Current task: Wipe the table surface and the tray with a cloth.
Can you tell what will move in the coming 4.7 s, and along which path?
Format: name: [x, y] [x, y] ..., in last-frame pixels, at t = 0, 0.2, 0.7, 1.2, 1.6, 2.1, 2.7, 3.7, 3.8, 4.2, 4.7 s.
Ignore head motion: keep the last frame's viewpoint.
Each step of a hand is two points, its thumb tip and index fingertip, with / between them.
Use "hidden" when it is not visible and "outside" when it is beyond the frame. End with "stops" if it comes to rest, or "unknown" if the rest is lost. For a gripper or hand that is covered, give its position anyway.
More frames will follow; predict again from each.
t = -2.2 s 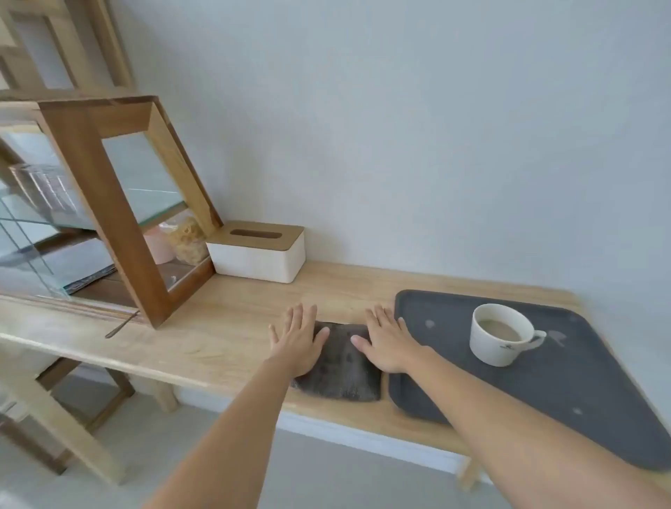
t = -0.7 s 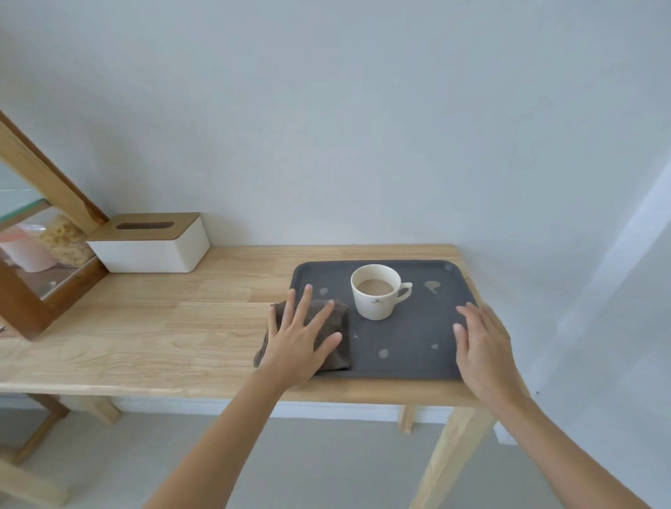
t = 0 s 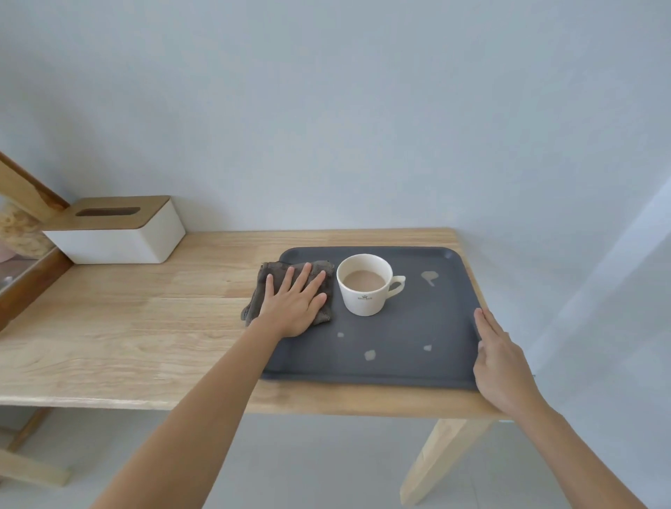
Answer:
gray folded cloth: [290, 295] [293, 279] [290, 308] [291, 347] [349, 354] [354, 356] [453, 354] stops
white cup of coffee: [364, 284] [364, 284] [364, 284] [364, 284] [364, 284] [364, 284] [364, 284] [342, 270] [328, 262] [299, 253] [301, 255]
left hand: [321, 293]/[322, 270] [322, 279]/[322, 258] [317, 314]/[321, 286] [325, 363]/[331, 328] [395, 378]/[388, 339] [276, 296]/[274, 282] [314, 318]/[287, 290] [339, 286]/[324, 259] [324, 277]/[311, 250] [296, 265]/[288, 243] [309, 308]/[274, 285]
right hand: [486, 347]/[478, 309] [487, 348]/[477, 310] [490, 352]/[485, 311] [489, 351]/[485, 310] [487, 353]/[484, 310] [345, 340]/[333, 324] [432, 353]/[416, 338] [351, 292]/[355, 260] [335, 283]/[339, 253] [305, 271]/[311, 246] [384, 304]/[419, 276]

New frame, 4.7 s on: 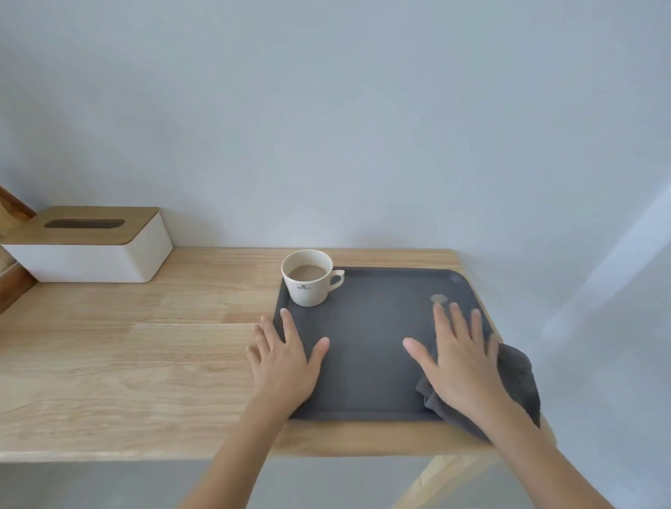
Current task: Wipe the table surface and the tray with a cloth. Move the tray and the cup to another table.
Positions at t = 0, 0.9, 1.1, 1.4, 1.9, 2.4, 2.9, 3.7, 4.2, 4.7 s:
gray folded cloth: [482, 386] [425, 323] [434, 354] [435, 311] [403, 307] [406, 320] [449, 323] [435, 364] [441, 363] [331, 366]
left hand: [324, 337]/[281, 310] [336, 349]/[290, 319] [332, 346]/[289, 325] [333, 346]/[290, 321] [332, 347]/[287, 320] [320, 341]/[286, 325] [313, 343]/[286, 323] [312, 342]/[287, 319] [403, 324]/[391, 283] [302, 317]/[306, 310]
right hand: [409, 335]/[438, 303] [398, 322]/[394, 292] [412, 363]/[396, 324] [399, 303]/[414, 280] [381, 307]/[373, 284] [374, 321]/[376, 293] [415, 317]/[418, 292] [451, 346]/[451, 318] [458, 341]/[465, 339] [335, 322]/[343, 297]

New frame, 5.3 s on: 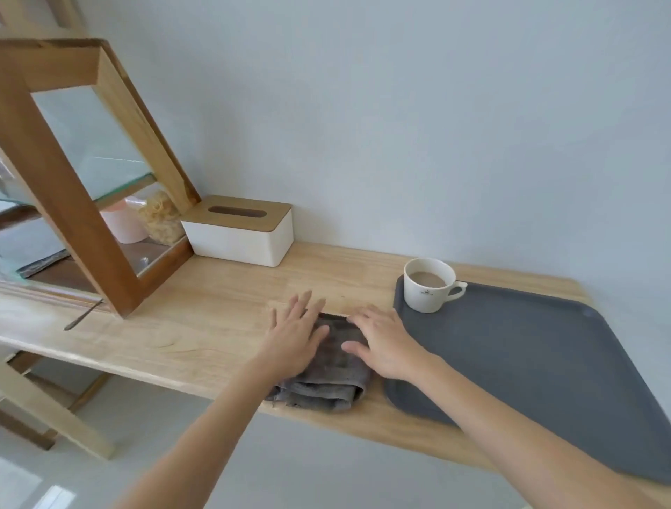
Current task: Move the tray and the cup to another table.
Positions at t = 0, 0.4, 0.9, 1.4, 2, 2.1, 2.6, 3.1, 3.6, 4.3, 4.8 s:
white cup of coffee: [428, 285] [428, 285] [429, 283] [497, 313] [530, 336] [530, 336] [530, 336] outside outside hidden hidden
dark gray tray: [519, 367] [519, 367] [519, 367] [519, 367] [519, 367] [519, 367] [514, 371] [656, 441] outside hidden hidden
left hand: [326, 325]/[320, 297] [336, 338]/[323, 309] [427, 306]/[410, 277] [487, 330]/[471, 297] [500, 350]/[474, 303] [459, 329]/[434, 291] [419, 332]/[404, 322] [535, 348]/[521, 325] outside unknown
right hand: [344, 341]/[348, 316] [346, 354]/[351, 321] [449, 303]/[448, 278] [517, 329]/[511, 305] [556, 348]/[557, 321] [590, 361]/[593, 335] [653, 396]/[646, 372] outside unknown

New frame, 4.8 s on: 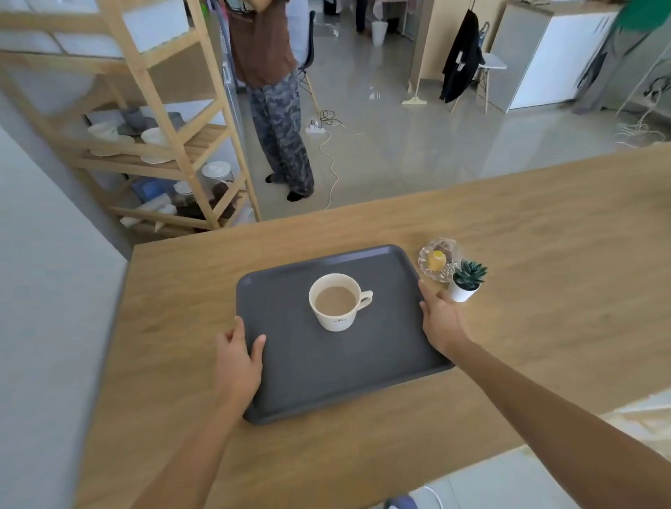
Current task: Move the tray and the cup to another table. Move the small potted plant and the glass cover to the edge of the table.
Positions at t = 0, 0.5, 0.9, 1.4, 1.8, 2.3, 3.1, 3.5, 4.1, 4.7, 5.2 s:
dark gray tray: [335, 327] [332, 314] stops
small succulent in white pot: [467, 281] [467, 281] [467, 281] [467, 281] [467, 281] [371, 212] [154, 250] [151, 244] stops
left hand: [260, 335]/[236, 315] [262, 325]/[240, 309] [260, 325]/[236, 311] [417, 289]/[417, 275] [465, 283]/[458, 262] [369, 215]/[355, 192] [128, 246]/[134, 232] [130, 238]/[123, 235] [246, 178]/[230, 164] [438, 241]/[427, 231] [446, 249]/[438, 236]
right hand: [425, 302]/[423, 281] [412, 295]/[411, 273] [410, 297]/[413, 277] [504, 300]/[495, 291] [487, 284]/[485, 264] [387, 211]/[384, 188] [157, 240]/[154, 226] [152, 230]/[150, 217] [300, 165]/[299, 153] [464, 253]/[463, 243] [461, 251]/[466, 241]

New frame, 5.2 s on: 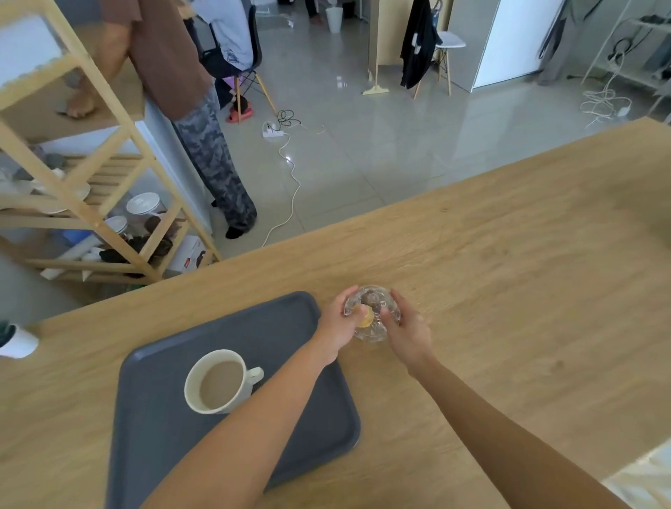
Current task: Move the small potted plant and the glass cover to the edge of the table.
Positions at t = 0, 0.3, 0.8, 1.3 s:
clear glass cover with yellow piece: [371, 313] [366, 303] [209, 288] outside
left hand: [366, 304]/[359, 284] [360, 294]/[352, 274] [201, 273]/[193, 253] outside
right hand: [381, 307]/[391, 288] [377, 293]/[386, 272] [221, 275]/[234, 249] outside/[17, 356]

